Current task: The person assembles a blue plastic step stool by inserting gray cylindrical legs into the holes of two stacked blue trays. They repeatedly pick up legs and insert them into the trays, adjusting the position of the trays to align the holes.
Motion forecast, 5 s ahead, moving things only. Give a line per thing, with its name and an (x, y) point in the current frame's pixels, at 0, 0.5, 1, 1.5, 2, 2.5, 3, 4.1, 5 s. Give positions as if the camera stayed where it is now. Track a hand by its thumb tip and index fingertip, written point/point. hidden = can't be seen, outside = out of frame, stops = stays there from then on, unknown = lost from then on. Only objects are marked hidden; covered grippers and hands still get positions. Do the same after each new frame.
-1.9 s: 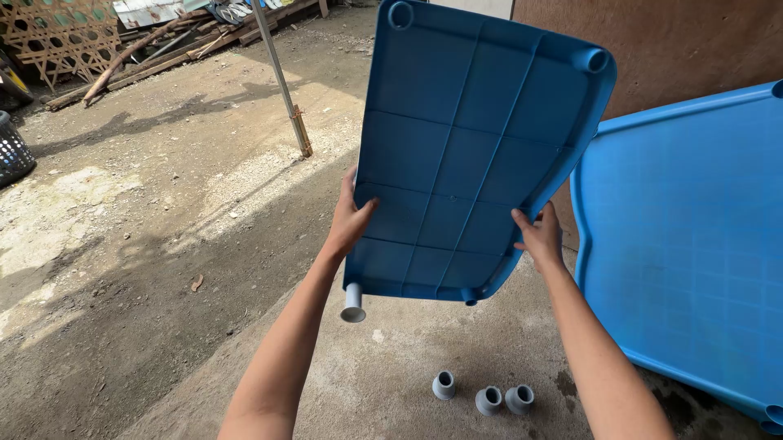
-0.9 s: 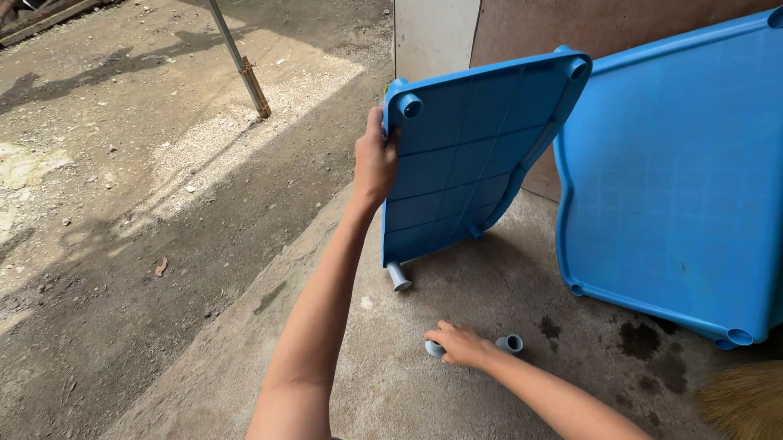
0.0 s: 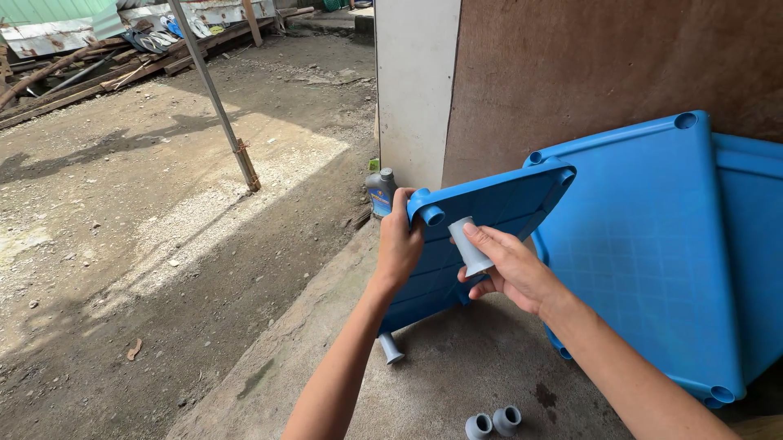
blue plastic tray: (471, 238) (483, 228) (494, 218) (441, 241) (461, 248) (458, 259) (429, 253) (449, 254) (454, 232)
short gray flared leg: (471, 246) (455, 229) (481, 230) (513, 230) (528, 246) (564, 269) (527, 242) (510, 260) (488, 293)
left hand: (422, 213)/(417, 196) (426, 214)/(423, 197) (444, 223)/(442, 203) (464, 230)/(477, 198) (474, 244)/(490, 216) (479, 255)/(501, 225) (458, 241)/(475, 213) (444, 258)/(464, 232) (427, 261)/(448, 236)
right hand: (471, 228)/(453, 242) (439, 237)/(453, 235) (467, 229)/(465, 252) (500, 260)/(514, 252) (497, 285)/(529, 284) (502, 302)/(509, 312) (484, 268)/(506, 263) (458, 299)/(482, 292) (534, 206)/(518, 209)

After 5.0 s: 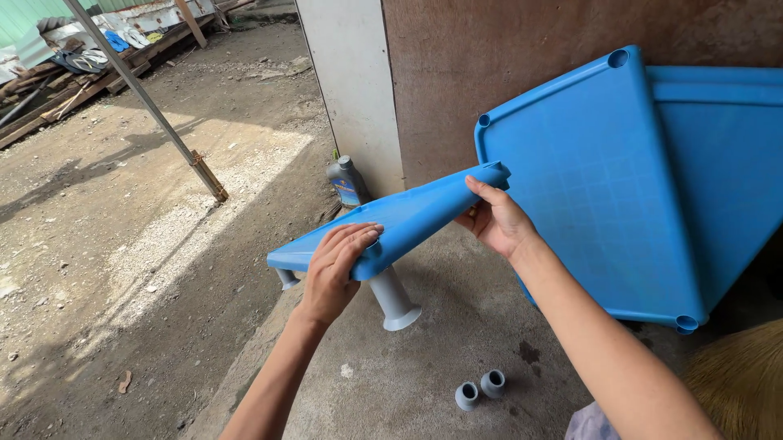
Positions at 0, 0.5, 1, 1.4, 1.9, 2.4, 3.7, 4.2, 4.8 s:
blue plastic tray: (391, 222) (393, 238) (403, 209) (386, 246) (366, 244) (358, 253) (373, 247) (382, 245) (358, 234)
short gray flared leg: (393, 299) (365, 336) (414, 350) (398, 374) (369, 368) (372, 372) (380, 372) (386, 372) (324, 362)
short gray flared leg: (466, 395) (466, 395) (466, 395) (466, 395) (462, 393) (368, 336) (365, 332) (376, 329) (298, 348)
left hand: (365, 260)/(375, 233) (302, 277)/(338, 246) (419, 247)/(381, 191) (385, 265)/(355, 224) (353, 284)/(327, 240) (358, 300)/(333, 256) (380, 268)/(362, 272) (386, 266)/(365, 271) (303, 297)/(296, 280)
right hand: (471, 178)/(461, 183) (425, 192)/(419, 203) (397, 285)/(391, 263) (488, 396)/(476, 373) (478, 394)/(464, 382) (390, 312)/(397, 312) (382, 334)/(389, 331) (385, 336)/(397, 319) (418, 234)/(406, 240)

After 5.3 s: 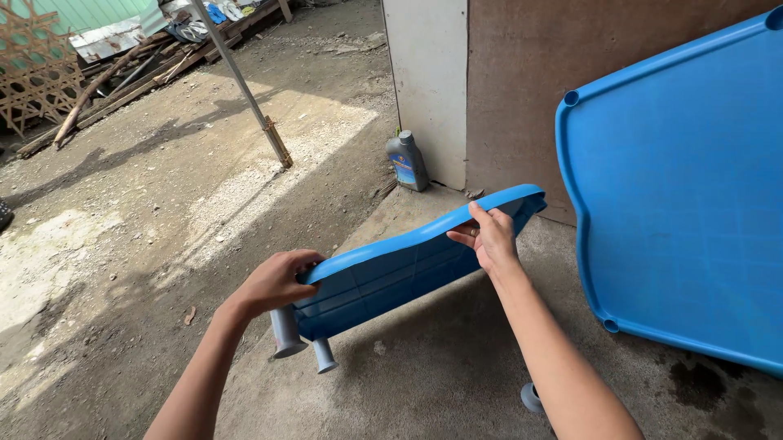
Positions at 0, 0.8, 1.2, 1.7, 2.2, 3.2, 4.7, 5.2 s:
blue plastic tray: (410, 266) (360, 295) (386, 299) (379, 290) (369, 291) (369, 304) (407, 248) (413, 241)
short gray flared leg: (286, 332) (245, 382) (260, 334) (259, 322) (250, 329) (245, 359) (319, 331) (328, 331)
short gray flared leg: (531, 397) (531, 397) (543, 408) (540, 314) (552, 287) (552, 298) (513, 287) (501, 270)
left hand: (317, 291)/(327, 264) (470, 232)/(488, 207) (507, 245)/(535, 228) (501, 249)/(519, 230) (509, 261)/(508, 244) (502, 269)/(505, 259) (451, 271)/(454, 247) (442, 260)/(442, 231)
right hand: (473, 201)/(466, 209) (487, 322)/(488, 313) (549, 426)/(536, 393) (534, 312)/(539, 309) (543, 280)/(548, 290) (555, 276)/(541, 299) (499, 272)/(500, 300) (494, 259)/(502, 272)

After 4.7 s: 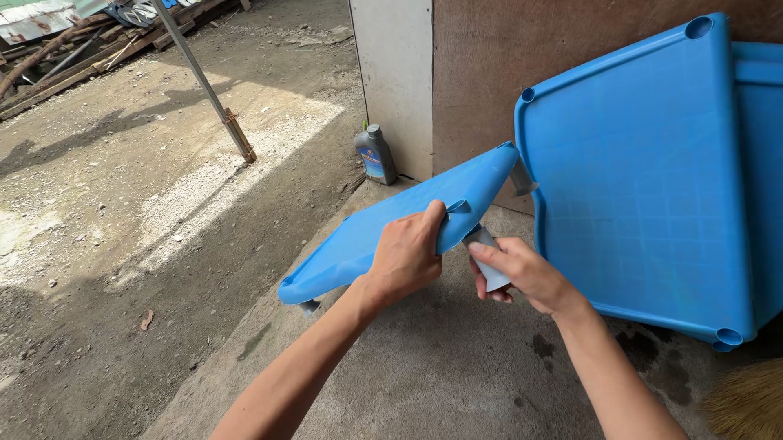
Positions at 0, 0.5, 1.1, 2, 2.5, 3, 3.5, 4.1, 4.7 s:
blue plastic tray: (391, 226) (396, 220) (405, 221) (399, 213) (375, 201) (420, 212) (366, 215) (397, 238) (428, 262)
short gray flared leg: (310, 306) (318, 306) (322, 302) (308, 291) (262, 265) (299, 240) (233, 258) (284, 234) hidden
short gray flared leg: (488, 259) (479, 242) (495, 252) (472, 238) (474, 265) (476, 293) (465, 300) (451, 338) (454, 370)
left hand: (433, 247)/(435, 224) (423, 238)/(424, 210) (434, 243)/(435, 222) (415, 234)/(423, 209) (423, 246)/(438, 222) (422, 266)/(438, 244) (429, 270)/(433, 255) (434, 311)/(445, 300) (422, 354)/(447, 337)
right hand: (475, 246)/(476, 272) (471, 234)/(477, 247) (501, 221)/(478, 262) (450, 239)/(454, 252) (429, 248)/(436, 256) (445, 294)/(452, 295) (439, 291)/(434, 273) (486, 264)/(478, 261) (489, 313)/(482, 309)

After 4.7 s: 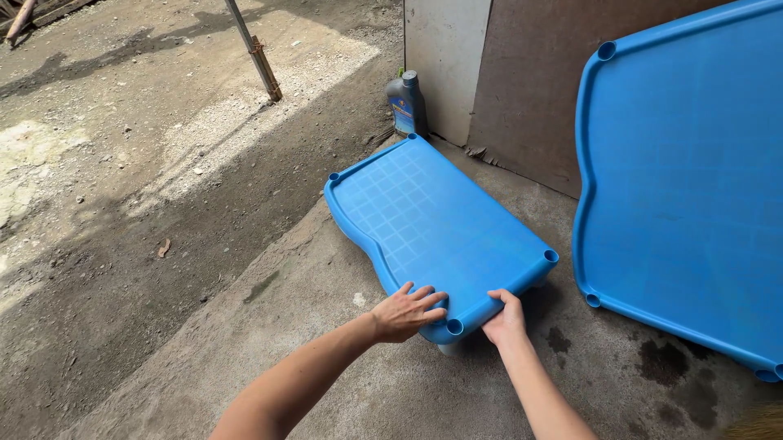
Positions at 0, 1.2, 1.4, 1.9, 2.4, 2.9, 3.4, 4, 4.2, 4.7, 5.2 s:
blue plastic tray: (434, 232) (369, 217) (388, 253) (372, 254) (434, 219) (445, 210) (460, 199) (454, 189) (454, 190) (506, 164) (506, 164)
short gray flared leg: (447, 347) (276, 325) hidden hidden hidden hidden hidden hidden hidden hidden hidden
left hand: (416, 327)/(444, 314) (287, 228)/(295, 205) (294, 243)/(315, 207) (342, 222)/(339, 203) (380, 257)/(359, 215) (399, 241)/(393, 247) (406, 224)/(396, 222) (403, 222)/(391, 221) (400, 224)/(385, 223) (485, 207)/(472, 189) outside
right hand: (492, 293)/(485, 287) (499, 251)/(473, 264) (509, 241)/(493, 245) (464, 256)/(458, 251) (464, 264)/(461, 261) (471, 262)/(469, 261) (481, 264)/(483, 264) (478, 252)/(479, 255) (480, 251)/(467, 264) (535, 258)/(525, 262) outside

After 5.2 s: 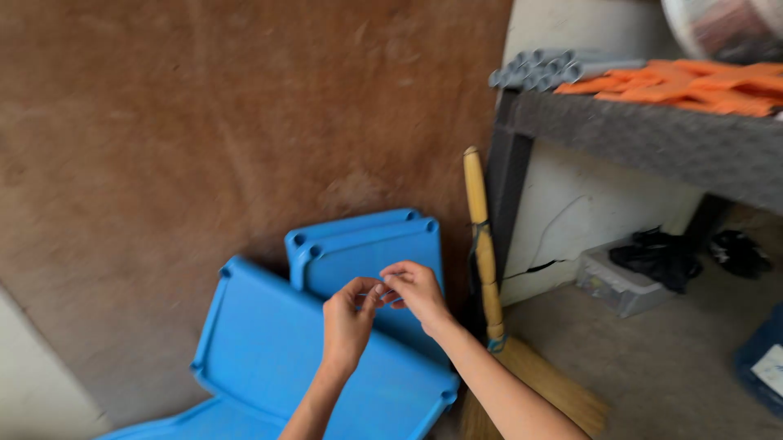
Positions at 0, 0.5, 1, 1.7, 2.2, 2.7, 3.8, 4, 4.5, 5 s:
long gray plastic tube: hidden hidden (582, 82) (514, 46) (361, 212) outside outside outside outside outside
left hand: (379, 284)/(382, 284) (495, 121)/(498, 122) (508, 139)/(508, 139) (486, 122)/(464, 70) (324, 271)/(311, 230) outside outside outside outside outside
right hand: (388, 275)/(384, 275) (507, 121)/(502, 121) (543, 112)/(543, 98) (517, 60)/(560, 12) (404, 179)/(401, 170) outside/(318, 428) outside outside outside outside

